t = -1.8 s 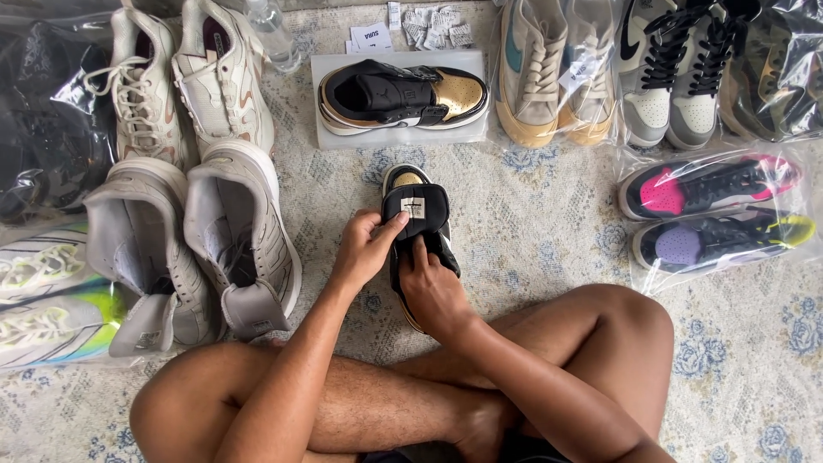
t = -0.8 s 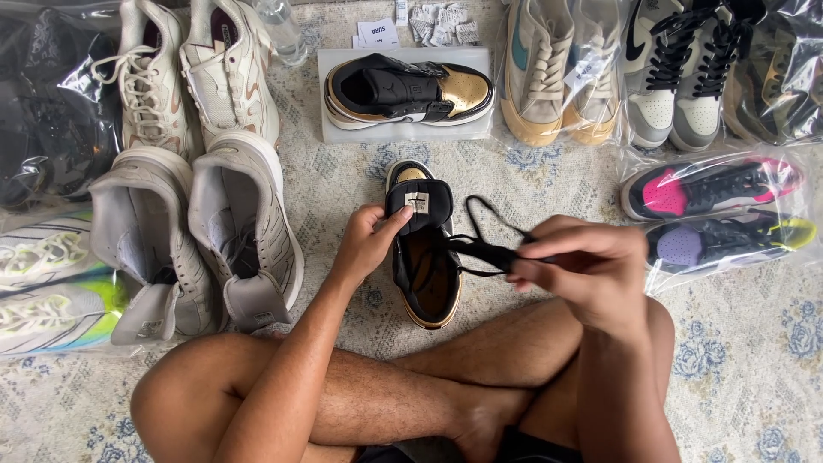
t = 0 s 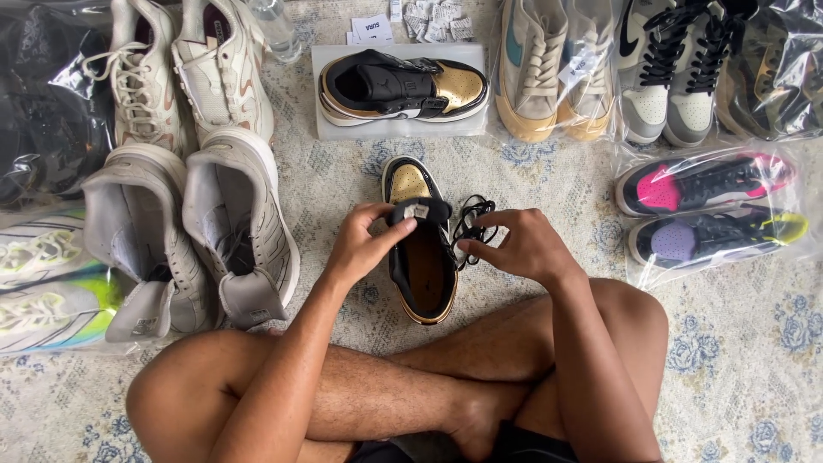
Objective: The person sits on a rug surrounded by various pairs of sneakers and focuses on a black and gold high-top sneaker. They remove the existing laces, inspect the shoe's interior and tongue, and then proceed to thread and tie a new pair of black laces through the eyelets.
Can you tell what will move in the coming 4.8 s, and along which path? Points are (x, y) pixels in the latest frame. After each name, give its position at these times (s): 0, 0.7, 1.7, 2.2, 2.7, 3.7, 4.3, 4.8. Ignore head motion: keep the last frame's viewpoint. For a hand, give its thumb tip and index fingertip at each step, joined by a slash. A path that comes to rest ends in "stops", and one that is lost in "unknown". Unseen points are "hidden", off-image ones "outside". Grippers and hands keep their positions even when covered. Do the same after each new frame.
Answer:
left hand: (411, 226)/(407, 221) (393, 263)/(408, 230) (393, 286)/(410, 252) (176, 421)/(175, 429) (185, 408)/(162, 448) (420, 272)/(425, 218) (421, 200)/(415, 206) (421, 203)/(409, 203)
right hand: (470, 250)/(476, 227) (448, 266)/(438, 223) (428, 273)/(422, 238) (432, 274)/(427, 237) (432, 273)/(427, 238) (428, 272)/(425, 225) (430, 212)/(432, 217) (436, 197)/(429, 212)

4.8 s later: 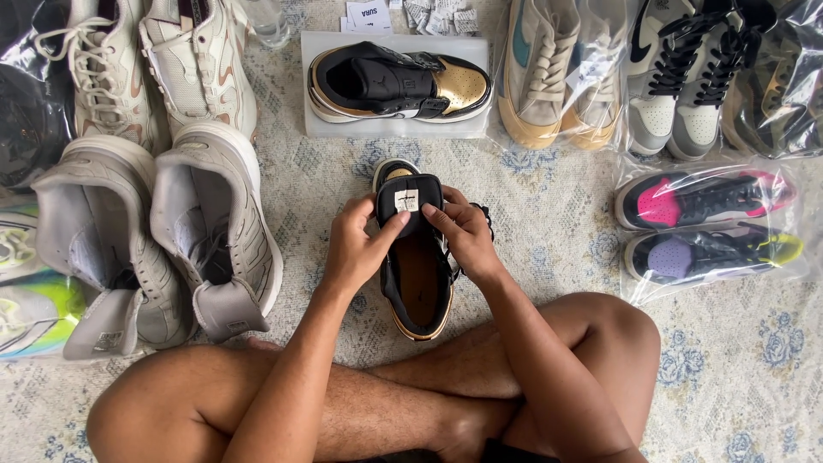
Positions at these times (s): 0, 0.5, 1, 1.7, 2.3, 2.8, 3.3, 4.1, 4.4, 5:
black and gold sneaker: (413, 250) (410, 253) (409, 253) (408, 252) (412, 254) (407, 251) (410, 243) (441, 188) (418, 168) (411, 176)
left hand: (409, 216)/(397, 215) (406, 228)/(394, 226) (399, 293)/(400, 222) (377, 281)/(402, 232) (407, 304)/(406, 239) (401, 244)/(374, 217) (387, 222)/(382, 198) (389, 199)/(368, 176) (322, 174)/(330, 172) (326, 207)/(313, 153)
right hand: (426, 210)/(418, 225) (423, 213)/(423, 230) (418, 276)/(420, 236) (443, 264)/(425, 243) (420, 286)/(416, 233) (416, 255)/(430, 204) (455, 226)/(470, 190) (533, 192)/(499, 173) (514, 191)/(488, 181) (525, 190)/(492, 175)

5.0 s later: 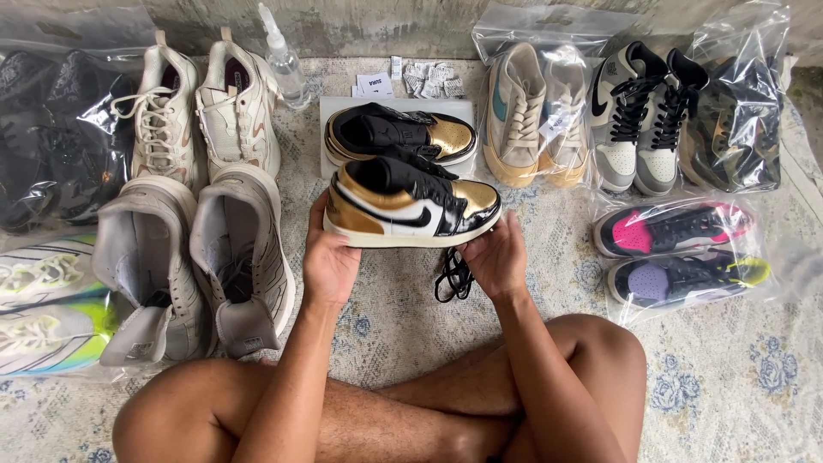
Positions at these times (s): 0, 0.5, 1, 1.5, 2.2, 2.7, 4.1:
black and gold sneaker: (411, 206) (431, 226) (439, 223) (435, 213) (418, 227) (425, 268) (422, 294)
left hand: (341, 228)/(331, 186) (341, 206)/(367, 211) (382, 225)/(396, 232) (421, 248)/(418, 227) (439, 255)/(412, 215) (432, 257)/(429, 255) (415, 248)/(405, 251)
right hand: (510, 218)/(482, 206) (532, 205)/(494, 198) (505, 213)/(501, 191) (461, 246)/(457, 187) (433, 255)/(446, 193) (449, 228)/(459, 201) (425, 257)/(425, 227)

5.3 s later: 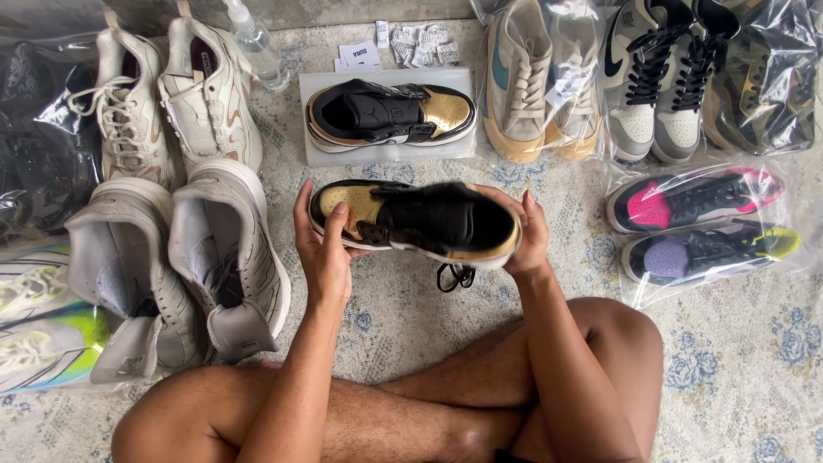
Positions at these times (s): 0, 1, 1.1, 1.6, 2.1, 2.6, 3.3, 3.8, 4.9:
black and gold sneaker: (414, 223) (423, 272) (418, 265) (406, 242) (400, 247) (402, 256) (422, 244) stops
black shoelace: (455, 275) (455, 275) (455, 275) (456, 264) (468, 255) (477, 255) (466, 261) (469, 258) (520, 243)
left hand: (341, 203)/(309, 181) (409, 254)/(420, 244) (404, 249)/(417, 232) (406, 252)/(393, 223) (390, 240)/(397, 234) (371, 233)/(396, 239) (432, 260)/(398, 218) (412, 239)/(392, 224) (411, 248)/(397, 224)
right hand: (529, 195)/(466, 181) (513, 195)/(479, 197) (497, 197)/(472, 199) (447, 253)/(470, 222) (469, 225)/(463, 223) (477, 193)/(459, 192) (433, 222)/(449, 239) (444, 220)/(454, 232) (420, 205)/(430, 184)

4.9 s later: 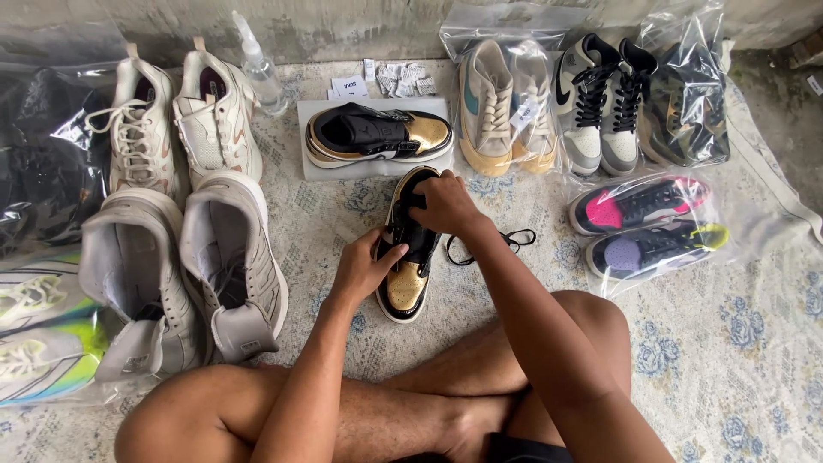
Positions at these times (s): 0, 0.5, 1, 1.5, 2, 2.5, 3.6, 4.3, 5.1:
left hand: (403, 247)/(389, 229) (418, 244)/(410, 216) (414, 222)/(411, 211) (413, 211)/(400, 211) (415, 241)/(403, 208) (419, 235)/(406, 212) (420, 232)/(407, 211) (414, 202)/(404, 218) (409, 199)/(412, 201)
right hand: (409, 212)/(416, 195) (419, 238)/(416, 227) (429, 222)/(430, 217) (428, 225)/(433, 215) (424, 236)/(433, 216) (421, 232)/(429, 221) (419, 229)/(430, 222) (429, 209)/(433, 232) (426, 223)/(431, 228)

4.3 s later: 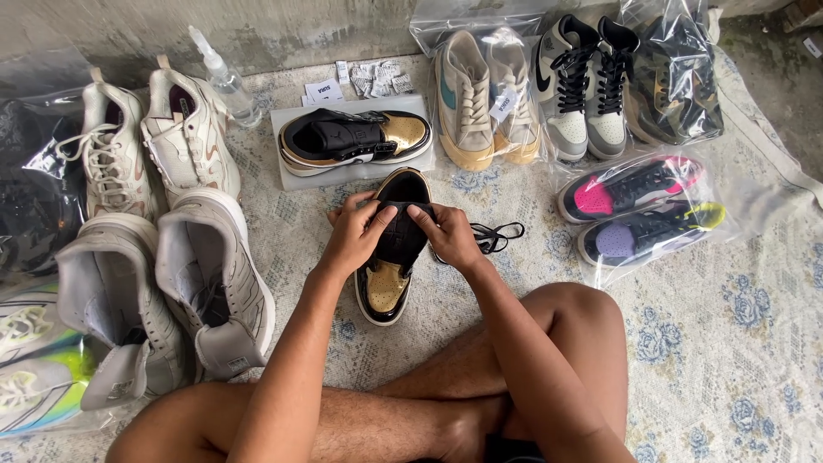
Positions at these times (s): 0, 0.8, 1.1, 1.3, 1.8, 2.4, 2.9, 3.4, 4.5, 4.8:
left hand: (394, 206)/(387, 222) (390, 203)/(394, 204) (385, 204)/(390, 207) (388, 206)/(390, 209) (384, 201)/(384, 212) (392, 208)/(387, 213) (395, 217)/(397, 197) (400, 219)/(372, 214) (406, 217)/(386, 208) (416, 227)/(391, 196)
right hand: (410, 211)/(417, 233) (407, 226)/(414, 230) (405, 230)/(414, 233) (404, 229)/(414, 235) (413, 210)/(421, 236) (405, 230)/(414, 231) (408, 224)/(414, 218) (413, 225)/(423, 226) (417, 230)/(409, 213) (419, 230)/(409, 216)

